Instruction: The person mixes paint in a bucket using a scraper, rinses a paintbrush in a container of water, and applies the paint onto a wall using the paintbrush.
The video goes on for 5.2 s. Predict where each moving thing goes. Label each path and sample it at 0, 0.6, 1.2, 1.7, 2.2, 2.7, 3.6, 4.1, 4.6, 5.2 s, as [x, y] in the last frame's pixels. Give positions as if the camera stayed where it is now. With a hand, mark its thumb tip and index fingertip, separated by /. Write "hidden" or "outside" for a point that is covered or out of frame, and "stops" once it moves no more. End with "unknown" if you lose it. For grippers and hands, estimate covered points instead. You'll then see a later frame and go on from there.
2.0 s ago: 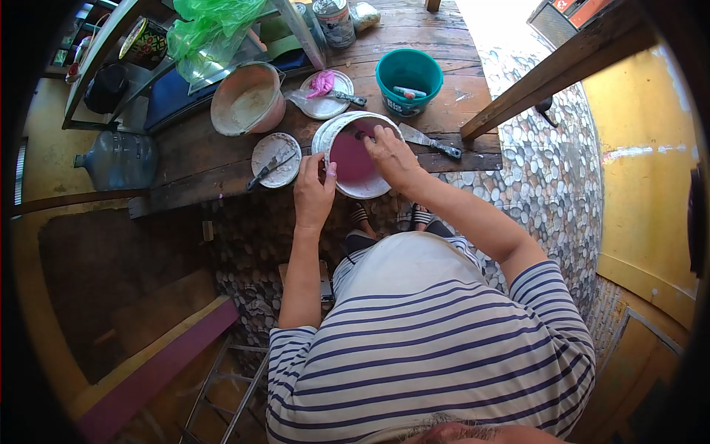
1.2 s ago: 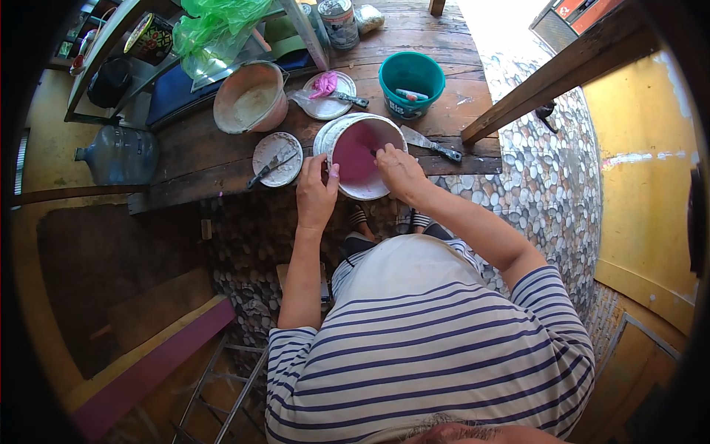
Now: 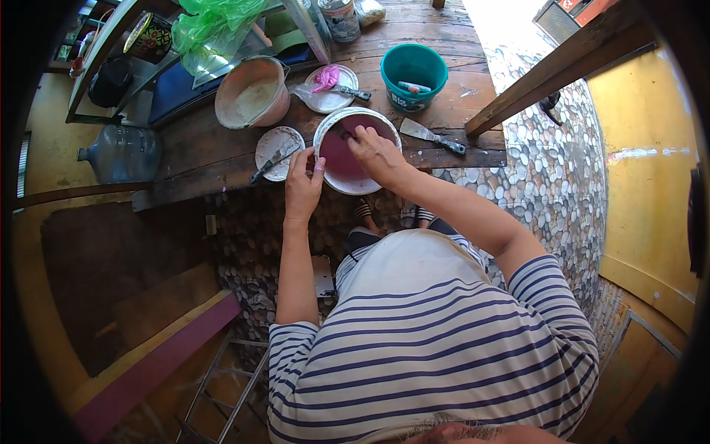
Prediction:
white bucket of pink paint: [357, 151] [357, 148] [360, 148] [362, 149] [363, 150] [364, 151] [372, 147] [379, 146] [375, 149] [366, 150]
small black-handled scraper: [348, 137] [363, 162] [377, 149] [378, 154] [379, 153] [378, 153] hidden hidden hidden hidden
left hand: [323, 159]/[316, 151] [325, 158]/[317, 149] [334, 158]/[324, 150] [337, 160]/[328, 151] [340, 161]/[331, 152] [341, 162]/[332, 153] [345, 161]/[336, 151] [346, 155]/[336, 144] [342, 154]/[335, 140] [337, 145]/[336, 130]
right hand: [361, 155]/[357, 148] [367, 166]/[372, 161] [378, 153]/[386, 154] [377, 157]/[386, 162] [376, 153]/[386, 159] [377, 155]/[386, 160] [380, 152]/[385, 153] [381, 162]/[384, 165] [366, 164]/[378, 161] [382, 165]/[386, 162]

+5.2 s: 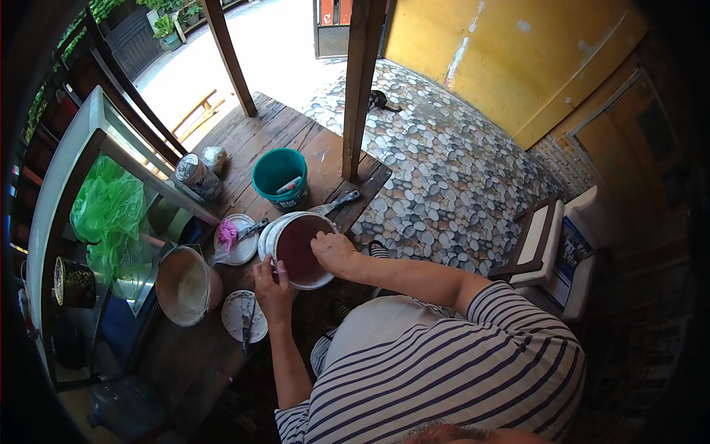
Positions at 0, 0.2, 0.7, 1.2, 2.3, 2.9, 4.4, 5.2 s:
white bucket of pink paint: [301, 250] [298, 246] [291, 254] [295, 254] [267, 267] stops
small black-handled scraper: hidden hidden [308, 255] [304, 259] [278, 255] [276, 249] [267, 273] [265, 264]
left hand: [281, 264]/[271, 255] [280, 262]/[269, 254] [271, 269]/[260, 259] [275, 268]/[264, 259] [254, 293]/[249, 289] [261, 293]/[256, 286] [274, 297]/[263, 298] [276, 298]/[265, 298]
right hand: [319, 252]/[319, 248] [314, 263]/[316, 257] [314, 258]/[314, 253] [312, 258]/[311, 256] [280, 257]/[284, 247] [275, 248]/[280, 238] [272, 278]/[275, 272] [273, 264]/[274, 262]

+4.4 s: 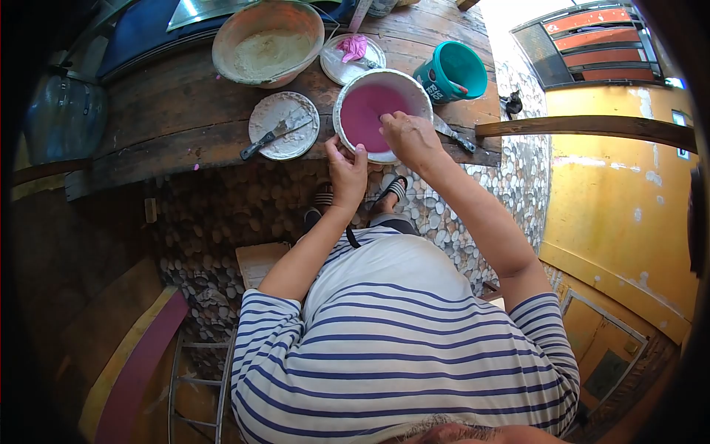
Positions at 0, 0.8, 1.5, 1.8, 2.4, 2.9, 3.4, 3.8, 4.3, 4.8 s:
white bucket of pink paint: [380, 115] [381, 117] [382, 121] [387, 123] [396, 117] stops
small black-handled scraper: [384, 120] [394, 113] [384, 141] [389, 113] [402, 133] [412, 122] [404, 125] [413, 115] [414, 99] [418, 96]
left hand: [362, 144]/[345, 133] [362, 147]/[347, 135] [358, 150]/[346, 138] [366, 148]/[354, 134] [376, 132]/[364, 120] [364, 130]/[357, 123] [348, 130]/[349, 127] [343, 121]/[344, 120] [338, 111]/[338, 112] [344, 87]/[337, 84]
right hand: [385, 130]/[390, 128] [403, 122]/[403, 121] [390, 139]/[394, 134] [393, 120]/[397, 113] [408, 136]/[411, 131] [414, 127]/[419, 122] [410, 125]/[411, 117] [415, 116]/[422, 111] [420, 99]/[431, 90] [424, 100]/[434, 84]

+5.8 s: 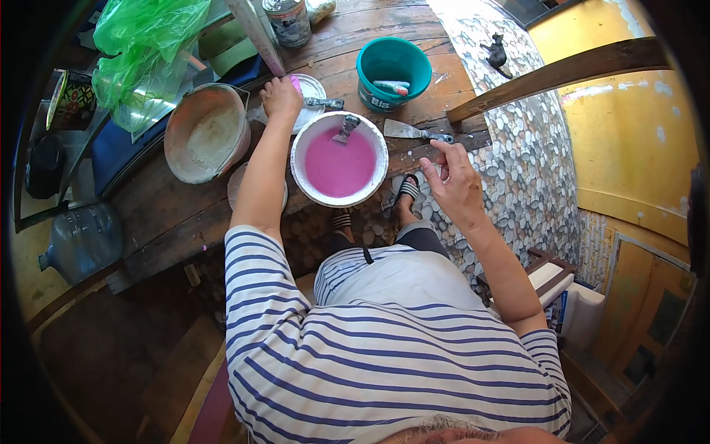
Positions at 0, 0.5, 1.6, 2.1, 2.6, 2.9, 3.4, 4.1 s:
white bucket of pink paint: [338, 159] [338, 159] [333, 167] [334, 172] [335, 174] [335, 171] [339, 173] [349, 175]
small black-handled scraper: [347, 128] [347, 128] [355, 179] [347, 156] [339, 157] [335, 181] [356, 157] [373, 155]
left hand: [294, 88]/[285, 83] [276, 155]/[282, 153] [307, 198]/[292, 184] [310, 202]/[296, 187] [310, 202]/[295, 184] [307, 200]/[294, 183] [320, 203]/[302, 184] [334, 206]/[320, 184]
right hand: [426, 164]/[435, 145] [361, 128]/[361, 103] [364, 188]/[361, 176] [360, 172]/[355, 157] [353, 173]/[348, 164] [352, 197]/[345, 190] [364, 172]/[368, 165] [381, 174]/[384, 168]

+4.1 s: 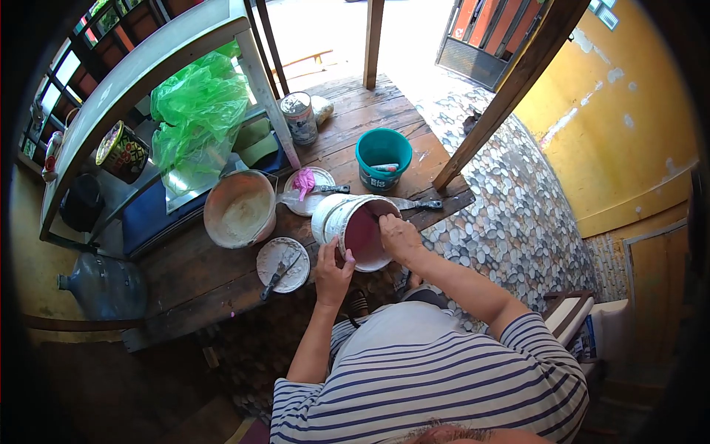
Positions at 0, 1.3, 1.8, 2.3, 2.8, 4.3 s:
small black-handled scraper: [376, 218] [369, 230] [358, 235] [349, 222] [353, 215] [351, 239]
left hand: [350, 253]/[338, 237] [340, 249]/[329, 235] [336, 245]/[326, 229] [333, 241]/[324, 226] stops
right hand: [384, 230]/[385, 226] [381, 239]/[380, 236] [368, 242]/[366, 239] [358, 233]/[357, 230] [366, 231]/[361, 224] [369, 249]/[359, 245]

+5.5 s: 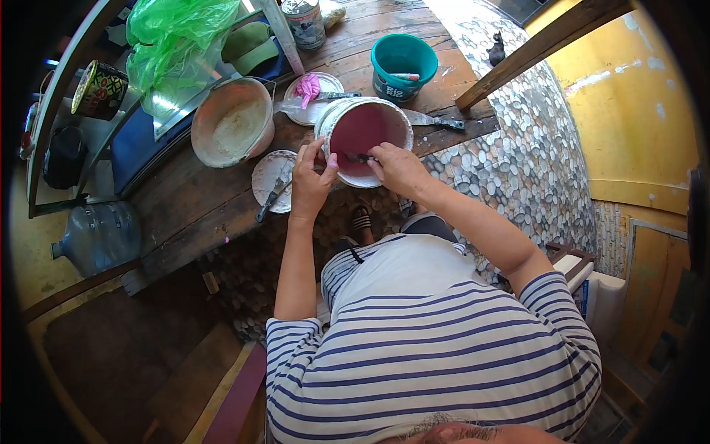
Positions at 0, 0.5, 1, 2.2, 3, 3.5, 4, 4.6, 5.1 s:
small black-handled scraper: [363, 158] [386, 144] [377, 145] [376, 138] [375, 135] [388, 129] [371, 128] [370, 117] [375, 106]
left hand: [336, 156]/[325, 139] [340, 156]/[329, 137] [337, 157]/[326, 139] [337, 165]/[332, 156] [340, 157]/[333, 148] [311, 125]/[305, 131] [316, 106]/[304, 104] [314, 97]/[305, 96] [305, 89]/[304, 93]
right hand: [373, 161]/[376, 155] [390, 152]/[393, 148] [385, 148]/[387, 143] [388, 144]/[387, 136] [387, 142]/[382, 135] [397, 135]/[399, 126] [377, 125]/[379, 116] [379, 116]/[375, 98] [390, 113]/[391, 88]

